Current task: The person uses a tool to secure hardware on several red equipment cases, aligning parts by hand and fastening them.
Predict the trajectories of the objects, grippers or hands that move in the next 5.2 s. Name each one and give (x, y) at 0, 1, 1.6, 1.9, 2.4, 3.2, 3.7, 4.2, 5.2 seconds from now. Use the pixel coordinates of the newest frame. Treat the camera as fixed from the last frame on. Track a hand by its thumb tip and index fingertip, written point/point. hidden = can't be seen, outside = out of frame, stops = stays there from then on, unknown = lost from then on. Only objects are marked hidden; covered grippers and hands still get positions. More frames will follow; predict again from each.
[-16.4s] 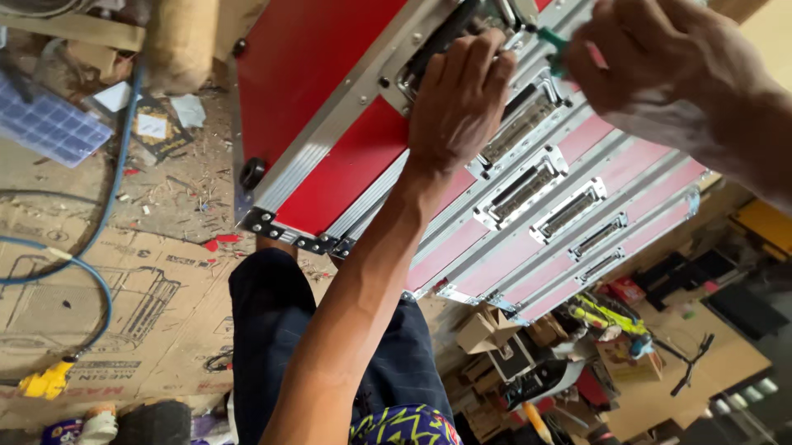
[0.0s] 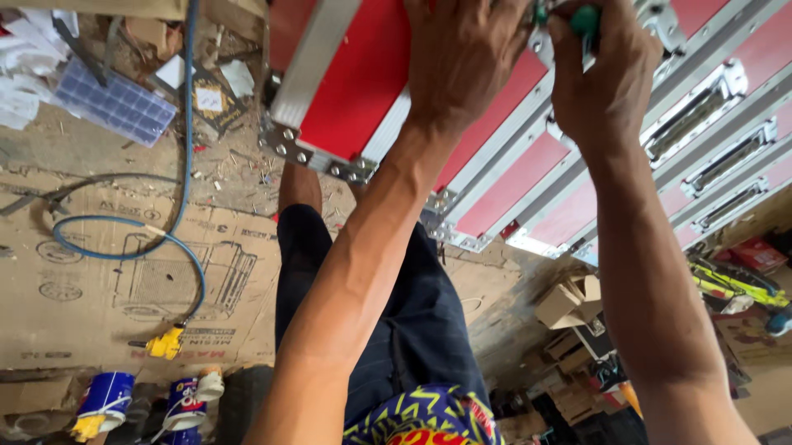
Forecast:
green T-handle wrench: (580, 20) (557, 52) (547, 55) (524, 61) (549, 50) (462, 41) (579, 135) (515, 83) (569, 80)
left hand: (529, 23)/outside (376, 20)/outside (358, 32)/outside (353, 23)/outside (354, 23)/outside (328, 29)/outside (509, 122)/(525, 82) (520, 101)/(525, 76) (541, 71)/(552, 39)
right hand: (566, 31)/(573, 27) (536, 69)/(573, 59) (543, 90)/(599, 72) (531, 92)/(608, 75) (557, 46)/(575, 62) (464, 2)/(458, 82) (559, 108)/(570, 109) (530, 90)/(552, 80) (573, 103)/(584, 105)

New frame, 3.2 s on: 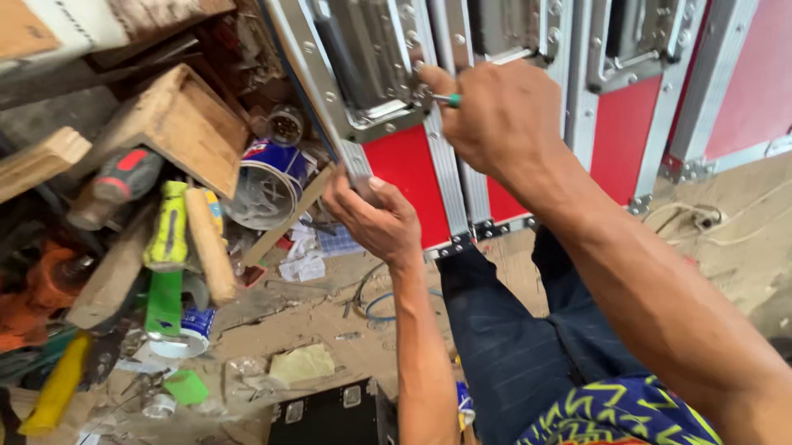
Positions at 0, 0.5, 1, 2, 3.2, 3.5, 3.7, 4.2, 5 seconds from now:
green T-handle wrench: (454, 100) (624, 72) (522, 83) (572, 34) outside (576, 38) (607, 33) (702, 16) (627, 83)
left hand: (375, 176)/(343, 164) (548, 107)/(526, 81) (550, 75)/(532, 60) (557, 23)/(534, 5) (528, 118)/(487, 111) (529, 120)/(491, 107) (528, 126)/(494, 117) (554, 111)/(517, 105) (605, 57)/(575, 54)
right hand: (432, 82)/(476, 123) (580, 68)/(591, 60) (544, 71)/(553, 51) (593, 49)/(614, 32) outside (579, 78)/outside (587, 5)/outside (667, 10)/(623, 11) (616, 54)/(620, 59)

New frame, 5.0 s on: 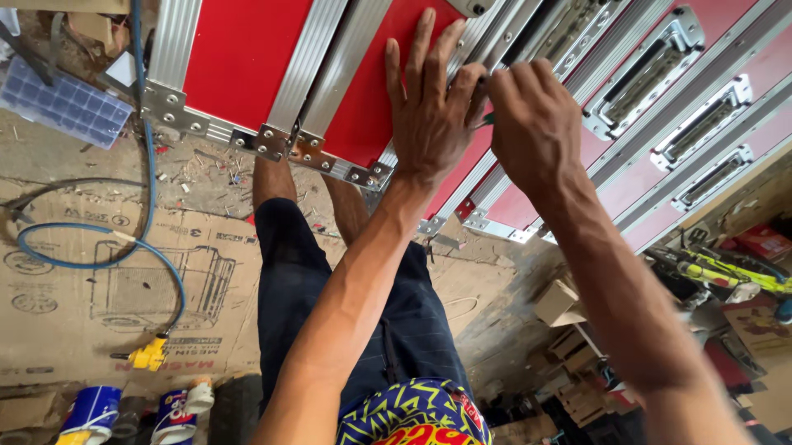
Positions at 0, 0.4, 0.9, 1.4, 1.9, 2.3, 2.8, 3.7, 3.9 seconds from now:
green T-handle wrench: (489, 119) (504, 90) (506, 89) (509, 93) (496, 96) (462, 112) (488, 99) (590, 94) (585, 132)
left hand: (492, 82)/(472, 66) (442, 133)/(437, 104) (445, 126)/(438, 100) (443, 123)/(435, 97) (438, 130)/(431, 99) (437, 134)/(432, 114) stops
right hand: (495, 90)/(498, 94) (481, 115)/(509, 36) (559, 79)/(537, 67) (537, 123)/(494, 99) (450, 127)/(479, 82) (458, 97)/(490, 100) (481, 120)/(490, 96) (563, 81)/(568, 86) (558, 117)/(567, 121)

